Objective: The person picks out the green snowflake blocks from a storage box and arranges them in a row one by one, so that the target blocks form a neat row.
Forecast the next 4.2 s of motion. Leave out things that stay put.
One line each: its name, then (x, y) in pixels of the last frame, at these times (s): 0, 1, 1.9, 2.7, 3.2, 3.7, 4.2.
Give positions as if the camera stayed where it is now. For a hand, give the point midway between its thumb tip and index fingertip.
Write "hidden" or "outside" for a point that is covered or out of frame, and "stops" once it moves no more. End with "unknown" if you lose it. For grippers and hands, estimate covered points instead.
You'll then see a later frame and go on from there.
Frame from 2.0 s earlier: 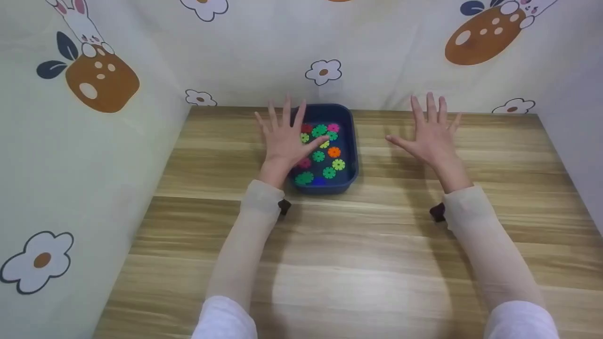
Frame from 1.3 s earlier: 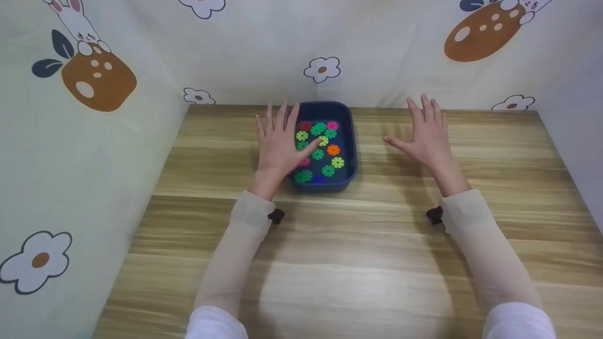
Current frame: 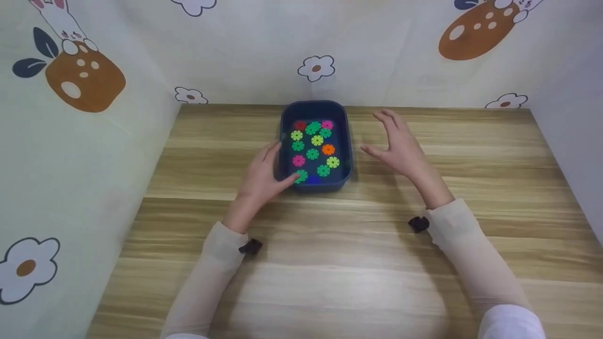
right hand: (364, 132) (321, 141) (292, 156) (292, 180) stops

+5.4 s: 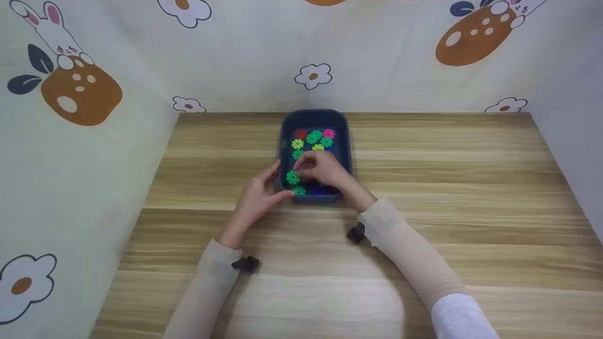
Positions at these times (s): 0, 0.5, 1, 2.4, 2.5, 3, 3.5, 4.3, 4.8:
green snowflake block: (293, 177) (295, 171) (299, 166) (328, 145) (331, 146) (344, 141) (358, 139) (369, 144) (368, 147)
right hand: (292, 174) (293, 168) (298, 163) (330, 143) (333, 143) (346, 138) (361, 137) (371, 143) (372, 146)

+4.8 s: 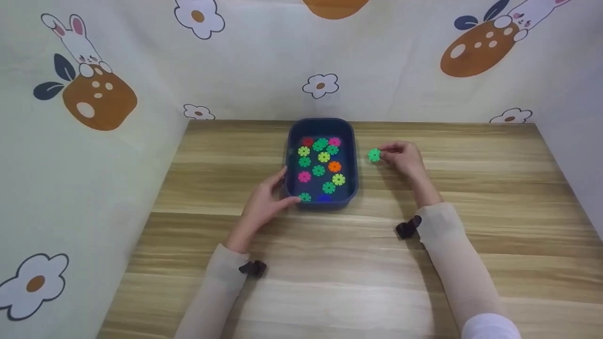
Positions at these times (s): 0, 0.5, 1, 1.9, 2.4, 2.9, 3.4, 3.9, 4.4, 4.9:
right hand: (377, 155) (376, 156) (376, 157) (376, 155) (371, 149) (356, 144) (325, 153) (300, 175) (300, 193) (299, 202)

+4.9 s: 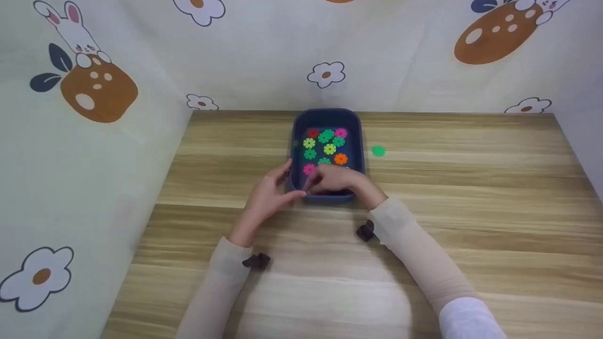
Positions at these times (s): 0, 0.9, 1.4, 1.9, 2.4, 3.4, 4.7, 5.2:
green snowflake block: (309, 190) (308, 189) (306, 177) (310, 161) (336, 143) (391, 135) (393, 148) (392, 151)
right hand: (303, 196) (303, 185) (303, 175) (308, 159) (337, 141) (390, 133) (395, 148) (393, 151)

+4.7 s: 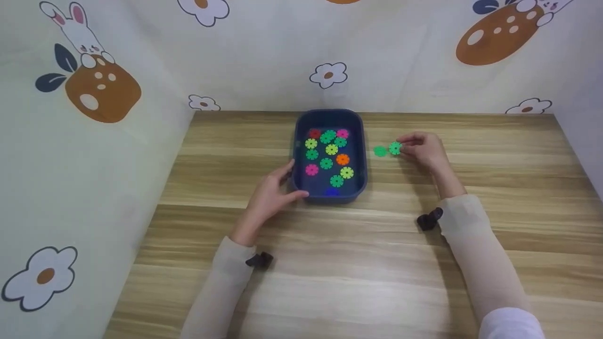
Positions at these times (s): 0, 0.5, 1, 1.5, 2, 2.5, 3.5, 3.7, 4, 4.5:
right hand: (396, 148) (395, 151) (399, 148) (399, 145) (394, 143) (386, 143) (359, 145) (348, 149) (332, 158) (322, 172)

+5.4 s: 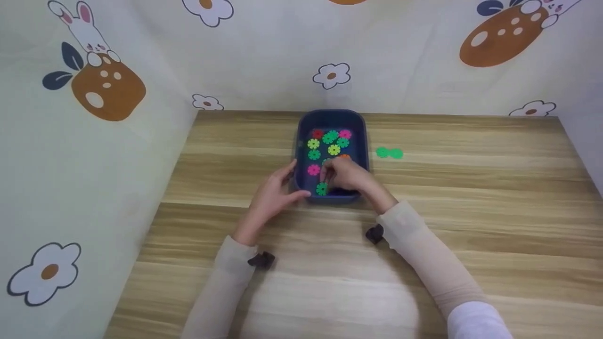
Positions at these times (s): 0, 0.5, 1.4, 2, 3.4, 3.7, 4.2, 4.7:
green snowflake block: (322, 189) (317, 181) (328, 154) (347, 140) (407, 142) (409, 147) (411, 153) (411, 154)
right hand: (324, 188) (315, 178) (328, 152) (349, 138) (409, 142) (412, 147) stops

